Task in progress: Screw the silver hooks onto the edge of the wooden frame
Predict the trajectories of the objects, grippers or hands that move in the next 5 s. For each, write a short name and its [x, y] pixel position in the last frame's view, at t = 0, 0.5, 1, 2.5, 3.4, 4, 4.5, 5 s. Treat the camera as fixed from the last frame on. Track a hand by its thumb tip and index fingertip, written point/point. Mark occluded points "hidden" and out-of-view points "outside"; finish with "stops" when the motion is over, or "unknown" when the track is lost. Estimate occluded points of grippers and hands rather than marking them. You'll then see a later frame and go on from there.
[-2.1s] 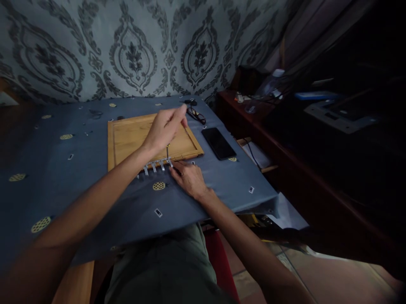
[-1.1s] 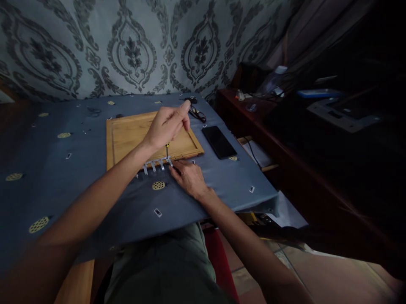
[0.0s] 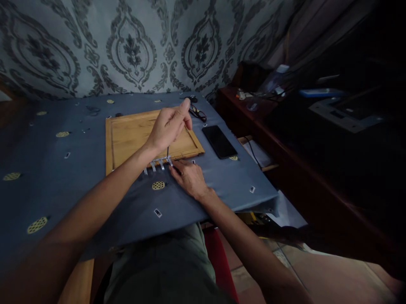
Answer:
left hand: [192, 96]/[188, 129] [193, 108]/[189, 123] [185, 94]/[185, 127] [187, 99]/[186, 128] [191, 99]/[187, 127] [190, 105]/[183, 122] [178, 93]/[182, 125] [185, 97]/[183, 125]

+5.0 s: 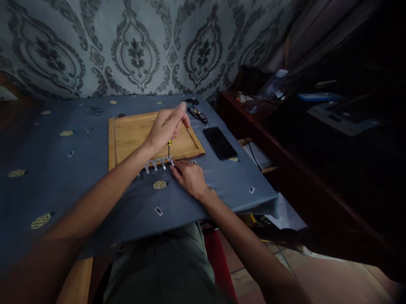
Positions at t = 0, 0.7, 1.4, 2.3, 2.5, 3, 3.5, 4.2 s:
yellow and black screwdriver: [169, 143] [169, 147] [169, 152] [171, 145] [169, 151] [170, 150] [169, 145] [170, 151]
left hand: [187, 99]/[185, 126] [186, 95]/[186, 126] [192, 106]/[186, 123] [193, 104]/[187, 132] [191, 105]/[186, 122] [187, 96]/[188, 126] [189, 104]/[185, 128] [186, 98]/[188, 126]

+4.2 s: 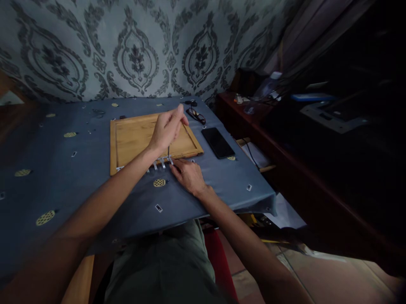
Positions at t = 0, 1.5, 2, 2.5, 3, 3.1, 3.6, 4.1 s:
yellow and black screwdriver: [169, 149] [165, 132] [168, 134] [167, 133] [168, 134] [169, 134] hidden hidden
left hand: [183, 99]/[186, 125] [167, 133]/[165, 135] [169, 134]/[168, 137] [170, 134]/[166, 137] [168, 134]/[168, 138] [169, 134]/[169, 138] [181, 123]/[189, 120] [184, 102]/[187, 123]

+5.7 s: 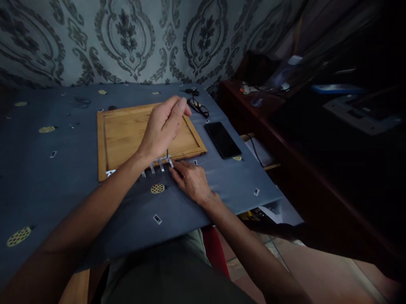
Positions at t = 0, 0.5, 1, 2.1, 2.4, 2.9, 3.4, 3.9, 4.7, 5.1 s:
yellow and black screwdriver: [167, 152] [168, 150] [167, 147] [161, 131] [166, 137] [168, 143] [168, 145] [170, 144] [171, 138] [171, 139]
left hand: [195, 96]/[189, 118] [193, 96]/[191, 121] [190, 89]/[188, 122] [185, 64]/[180, 111] [189, 77]/[185, 117] [191, 84]/[186, 122] [192, 94]/[188, 123] [195, 102]/[192, 126] [204, 132]/[212, 142] [197, 108]/[202, 122]

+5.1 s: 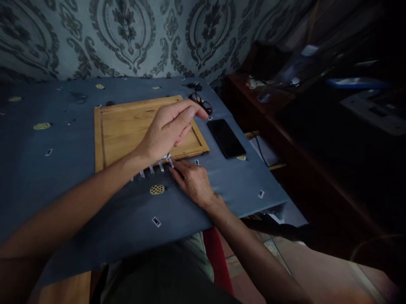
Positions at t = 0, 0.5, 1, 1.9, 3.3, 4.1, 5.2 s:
yellow and black screwdriver: [170, 139] [170, 141] [169, 145] [173, 144] [164, 148] [171, 141] [160, 135]
left hand: [200, 104]/[205, 120] [199, 131]/[213, 131] [217, 109]/[215, 136] [215, 141]/[224, 145] [168, 139]/[165, 132] [175, 145]/[162, 145] [162, 138]/[147, 142]

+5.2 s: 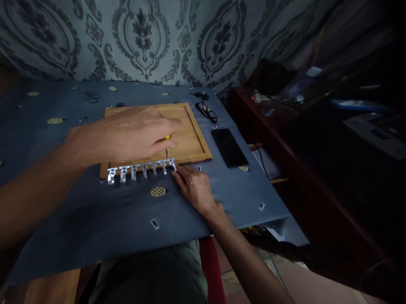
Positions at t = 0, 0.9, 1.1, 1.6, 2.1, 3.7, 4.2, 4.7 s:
yellow and black screwdriver: [167, 138] [171, 139] [170, 141] [161, 141] hidden hidden [162, 132] [162, 139]

